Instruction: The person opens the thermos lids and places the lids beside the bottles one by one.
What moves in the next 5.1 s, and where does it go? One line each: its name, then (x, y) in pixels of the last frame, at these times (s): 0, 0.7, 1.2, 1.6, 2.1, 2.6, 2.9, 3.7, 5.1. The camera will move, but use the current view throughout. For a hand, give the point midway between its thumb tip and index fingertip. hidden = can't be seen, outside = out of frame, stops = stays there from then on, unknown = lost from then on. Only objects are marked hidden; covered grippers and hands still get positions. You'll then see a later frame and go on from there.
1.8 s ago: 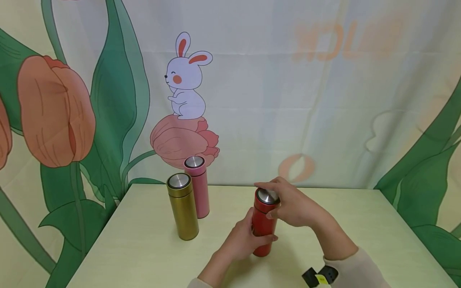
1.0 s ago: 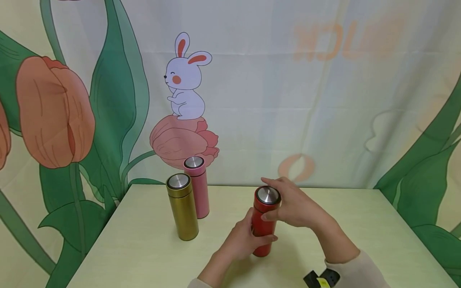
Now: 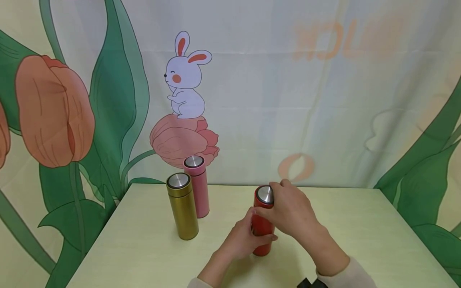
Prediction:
right hand: (255, 197) (254, 192) (254, 191) (255, 192) (255, 191) (253, 187) (253, 189) (253, 194) (255, 192)

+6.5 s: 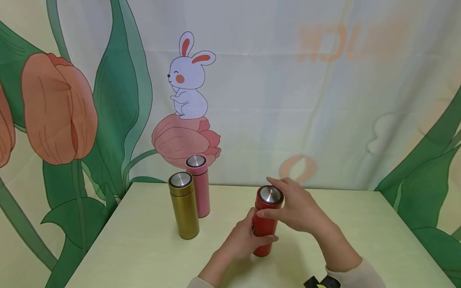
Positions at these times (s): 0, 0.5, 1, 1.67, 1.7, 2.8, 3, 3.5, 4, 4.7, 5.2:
red thermos lid with steel top: (269, 198) (268, 198) (266, 198) (267, 198) (267, 198) (269, 198) (269, 196) (271, 193) (280, 191) (293, 200) (290, 210)
right hand: (255, 189) (255, 191) (254, 193) (254, 191) (254, 192) (255, 192) (255, 190) (256, 187) (263, 184) (276, 191) (273, 201)

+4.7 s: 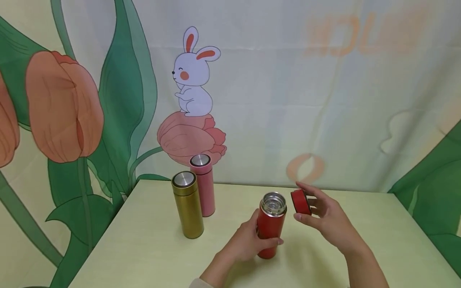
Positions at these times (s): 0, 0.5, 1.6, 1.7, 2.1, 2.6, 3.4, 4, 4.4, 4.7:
red thermos lid with steel top: (300, 202) (297, 213) (293, 220) (293, 220) (293, 223) (292, 226) (292, 229) (292, 231) stops
right hand: (282, 193) (279, 203) (276, 212) (276, 212) (276, 215) (276, 218) (276, 219) (276, 220) (276, 223) (277, 224)

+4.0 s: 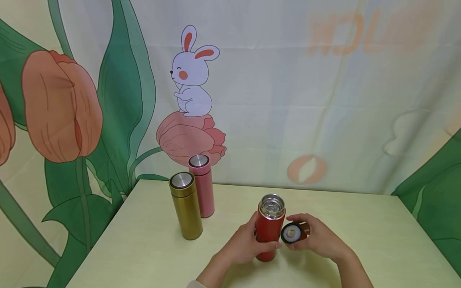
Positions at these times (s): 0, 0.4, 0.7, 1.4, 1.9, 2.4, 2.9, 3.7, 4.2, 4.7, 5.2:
red thermos bottle: (269, 230) (269, 230) (269, 230) (268, 230) (269, 230) (268, 230) (268, 230) (269, 230) (266, 216) (259, 200) (258, 190)
red thermos lid with steel top: (292, 234) (292, 236) (292, 236) (292, 237) (292, 237) (292, 238) (292, 237) (292, 237) (292, 229) (290, 217) (287, 210)
left hand: (266, 216) (266, 217) (266, 217) (266, 218) (266, 217) (266, 218) (265, 219) (265, 222) (262, 209) (256, 194) (254, 187)
right hand: (276, 222) (276, 225) (277, 226) (277, 227) (277, 227) (277, 227) (277, 227) (277, 225) (276, 217) (275, 205) (273, 198)

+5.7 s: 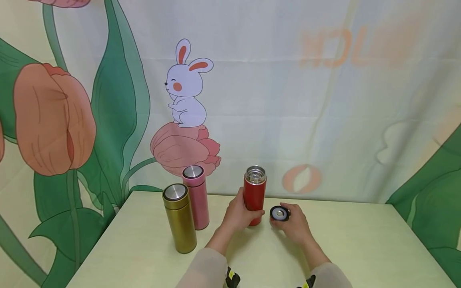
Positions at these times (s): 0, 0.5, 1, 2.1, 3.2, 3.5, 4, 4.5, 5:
left hand: (250, 193) (251, 192) (251, 193) (247, 195) (232, 221) (225, 229) (210, 237) (193, 239) (178, 229)
right hand: (267, 205) (265, 203) (265, 203) (272, 209) (259, 220) (248, 225) (230, 230) (215, 233) (203, 234)

